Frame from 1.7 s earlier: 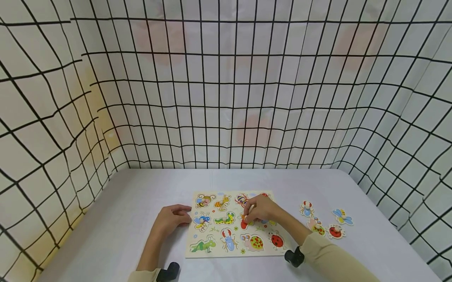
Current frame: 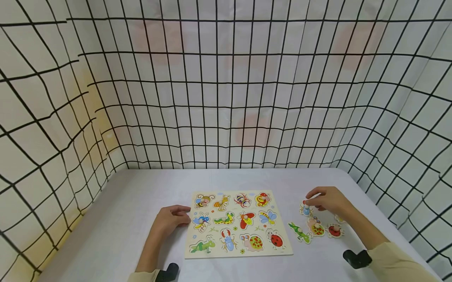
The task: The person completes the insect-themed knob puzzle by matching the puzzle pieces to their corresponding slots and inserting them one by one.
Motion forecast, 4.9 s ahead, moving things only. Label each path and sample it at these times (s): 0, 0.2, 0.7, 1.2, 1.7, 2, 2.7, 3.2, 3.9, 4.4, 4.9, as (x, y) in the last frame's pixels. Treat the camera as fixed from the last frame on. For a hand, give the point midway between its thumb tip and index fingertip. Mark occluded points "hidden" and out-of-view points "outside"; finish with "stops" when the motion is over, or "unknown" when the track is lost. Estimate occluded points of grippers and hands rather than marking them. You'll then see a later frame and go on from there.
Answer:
blue and yellow butterfly puzzle piece: (340, 219) (340, 219) (340, 219) (340, 215) (340, 215) (340, 215) (330, 210) (309, 209) (282, 209) (269, 216) (266, 217)
right hand: (309, 200) (319, 197) (337, 202) (341, 212) (343, 214) (343, 214) (333, 209) (313, 208) (287, 210) (275, 215) (272, 217)

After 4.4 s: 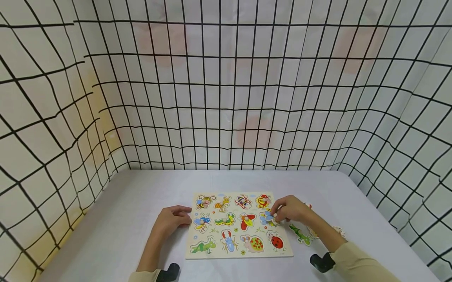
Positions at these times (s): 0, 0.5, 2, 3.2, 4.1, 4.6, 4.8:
green grasshopper puzzle piece: (300, 234) (300, 234) (300, 234) (300, 234) (300, 233) (296, 229) (292, 227)
right hand: (276, 217) (273, 219) (276, 218) (302, 231) (302, 233) (299, 228) (293, 226)

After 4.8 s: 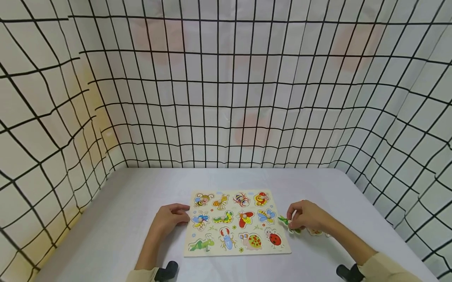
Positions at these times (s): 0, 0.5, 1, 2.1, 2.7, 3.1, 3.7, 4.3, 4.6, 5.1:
green grasshopper puzzle piece: (290, 225) (269, 221) (251, 220) (214, 237) (203, 241) (201, 243) stops
right hand: (291, 223) (271, 219) (255, 220) (219, 235) (208, 239) (205, 240) stops

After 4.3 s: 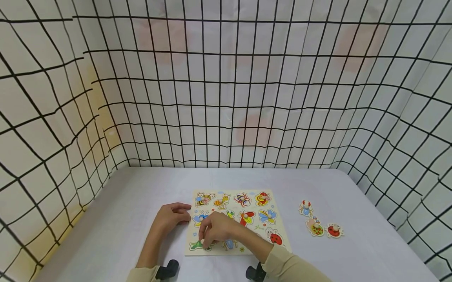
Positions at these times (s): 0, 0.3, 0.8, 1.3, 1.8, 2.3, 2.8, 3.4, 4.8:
right hand: (206, 242) (206, 242) (206, 242) (205, 242) (213, 233) (236, 215) (266, 207) (291, 200) (307, 206)

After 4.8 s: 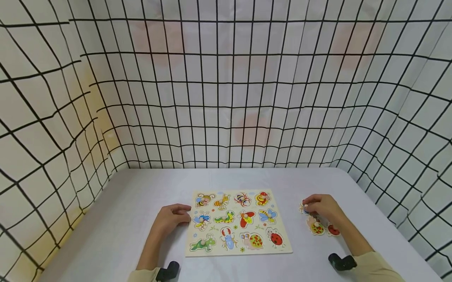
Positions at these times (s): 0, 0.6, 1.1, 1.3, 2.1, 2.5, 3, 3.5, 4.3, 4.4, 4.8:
blue stag beetle puzzle piece: (306, 208) (305, 207) (297, 210) (292, 211) (268, 218) (254, 225) (240, 233) (232, 238) stops
right hand: (307, 205) (307, 204) (298, 205) (292, 208) (269, 216) (255, 221) (242, 231) (233, 235) (230, 239) stops

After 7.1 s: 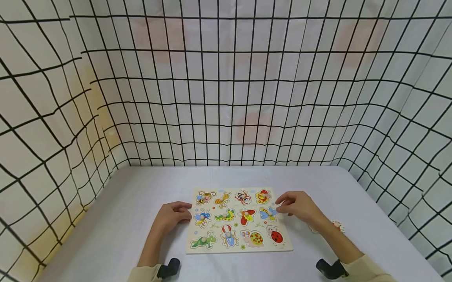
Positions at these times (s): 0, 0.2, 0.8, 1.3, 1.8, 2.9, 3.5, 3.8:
right hand: (279, 207) (287, 207) (309, 210) (318, 216) (319, 221) (318, 224) (317, 221) (313, 219)

